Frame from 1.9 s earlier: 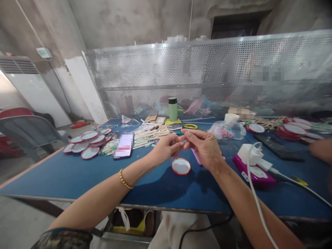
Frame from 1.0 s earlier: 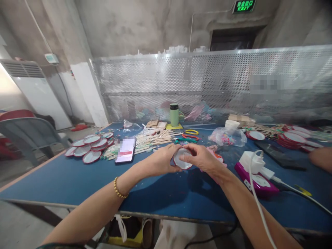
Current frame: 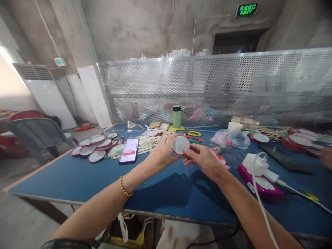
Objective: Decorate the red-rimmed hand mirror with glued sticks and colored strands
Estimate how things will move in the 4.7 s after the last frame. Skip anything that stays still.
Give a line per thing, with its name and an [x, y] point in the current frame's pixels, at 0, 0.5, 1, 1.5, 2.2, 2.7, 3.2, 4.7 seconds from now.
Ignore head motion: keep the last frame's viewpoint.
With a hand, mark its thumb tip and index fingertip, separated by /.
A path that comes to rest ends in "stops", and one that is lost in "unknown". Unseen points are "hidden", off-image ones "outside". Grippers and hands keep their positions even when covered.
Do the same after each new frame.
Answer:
red-rimmed round hand mirror: [181, 145] [182, 146] [183, 146] [181, 144] [183, 150] [184, 154] [180, 156] [176, 161]
left hand: [182, 154]/[181, 138] [181, 156]/[181, 139] [178, 148]/[177, 153] [176, 147]/[174, 150] [177, 152]/[175, 156] [177, 156]/[176, 161] [174, 153]/[171, 157] [175, 154]/[168, 158]
right hand: [180, 149]/[182, 151] [177, 150]/[179, 157] [178, 151]/[179, 153] [183, 160]/[178, 151] [189, 144]/[186, 143] [190, 144]/[188, 146] [186, 147]/[184, 150] [185, 152]/[183, 155]

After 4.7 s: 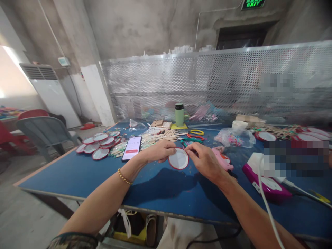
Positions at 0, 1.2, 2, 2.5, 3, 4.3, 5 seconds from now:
red-rimmed round hand mirror: [178, 159] [187, 161] [187, 160] [187, 160] [187, 160] [186, 160] [186, 157]
left hand: [178, 153]/[171, 156] [188, 153]/[182, 162] [187, 153]/[182, 161] [188, 153]/[182, 161] [187, 153]/[183, 161] [184, 150]/[183, 149] [185, 158]/[182, 159]

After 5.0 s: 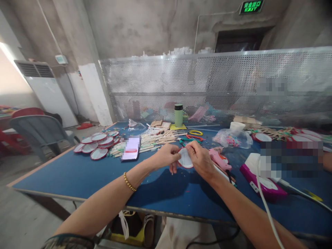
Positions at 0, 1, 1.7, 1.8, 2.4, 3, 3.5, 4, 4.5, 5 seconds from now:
red-rimmed round hand mirror: [186, 158] [174, 143] [174, 142] [175, 142] [174, 141] [174, 141] [174, 142] [180, 146] [186, 152] [186, 153]
left hand: [184, 158]/[181, 160] [170, 144]/[169, 146] [169, 143]/[169, 145] [169, 143]/[169, 146] [169, 142]/[168, 145] [169, 143]/[168, 145] [169, 142]/[168, 145] [176, 146]/[176, 148] [186, 150]/[184, 153] [186, 150]/[184, 152]
right hand: [187, 145]/[187, 150] [189, 144]/[192, 146] [190, 145]/[190, 144] [189, 144]/[189, 143] [180, 148]/[179, 145] [183, 142]/[182, 143] [179, 149]/[178, 145] [184, 135]/[185, 138] [184, 148]/[187, 151] [187, 151]/[187, 155]

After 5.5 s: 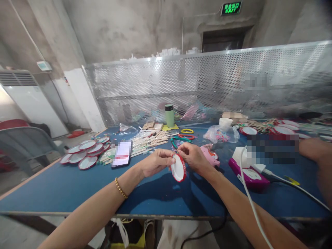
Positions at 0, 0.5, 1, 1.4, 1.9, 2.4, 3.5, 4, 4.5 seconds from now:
red-rimmed round hand mirror: [178, 167] [174, 165] [175, 168] [176, 163] [173, 154] [175, 158] [171, 147] stops
thin pink strand: hidden hidden hidden hidden hidden [175, 154] [170, 147] stops
left hand: [176, 161]/[177, 163] [174, 158]/[174, 162] [176, 161]/[173, 163] [174, 156]/[173, 157] [174, 150]/[170, 155] [176, 153]/[170, 159] [167, 145]/[167, 150] [167, 146]/[168, 151] [170, 146]/[169, 152]
right hand: [179, 152]/[178, 153] [184, 152]/[186, 157] [192, 143]/[194, 150] [187, 143]/[181, 134] [175, 151]/[176, 139] [170, 157]/[170, 150] [171, 153]/[169, 150] [176, 162]/[169, 154] [178, 163]/[168, 150]

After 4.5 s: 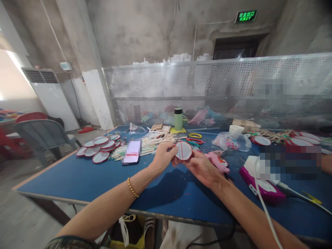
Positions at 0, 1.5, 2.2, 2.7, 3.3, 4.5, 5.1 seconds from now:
red-rimmed round hand mirror: [183, 151] [180, 147] [180, 147] [174, 143] [174, 150] [176, 151] [176, 152]
thin pink strand: [182, 150] [179, 147] [179, 147] [173, 143] [173, 149] [175, 151] [175, 152]
left hand: [180, 148]/[179, 153] [177, 147]/[177, 151] [176, 147]/[175, 152] [170, 143]/[170, 146] [168, 150]/[170, 150] [170, 151]/[172, 152] [171, 151]/[173, 152]
right hand: [189, 165]/[179, 151] [192, 146]/[192, 148] [181, 156]/[181, 159] [197, 141]/[194, 143] [193, 142]/[190, 144] [195, 144]/[192, 145] [194, 141]/[192, 141]

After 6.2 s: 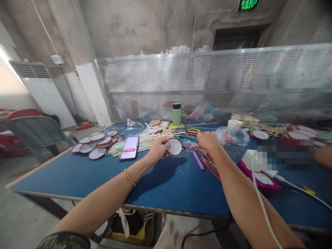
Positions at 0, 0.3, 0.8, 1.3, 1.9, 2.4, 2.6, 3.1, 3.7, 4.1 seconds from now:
red-rimmed round hand mirror: [174, 147] [175, 147] [175, 148] [176, 150] [176, 149] [176, 150] [176, 148] [175, 143] [173, 139] [175, 144]
thin pink strand: [173, 147] [173, 147] [174, 148] [175, 150] [174, 149] [175, 150] [175, 148] [173, 143] [171, 139] [173, 144]
left hand: [169, 146]/[171, 147] [170, 146]/[172, 147] [170, 147]/[172, 148] [170, 148]/[173, 149] [170, 148]/[173, 149] [171, 148]/[173, 150] [173, 145]/[174, 146] [174, 141]/[173, 142] [173, 138]/[173, 138] [176, 142]/[176, 144]
right hand: [201, 139]/[198, 140] [197, 140]/[195, 140] [199, 144]/[196, 144] [197, 141]/[194, 143] [195, 139]/[193, 140] [194, 139]/[190, 140] [185, 137]/[184, 138] [172, 140]/[175, 137] [176, 142]/[179, 139] [176, 146]/[177, 140]

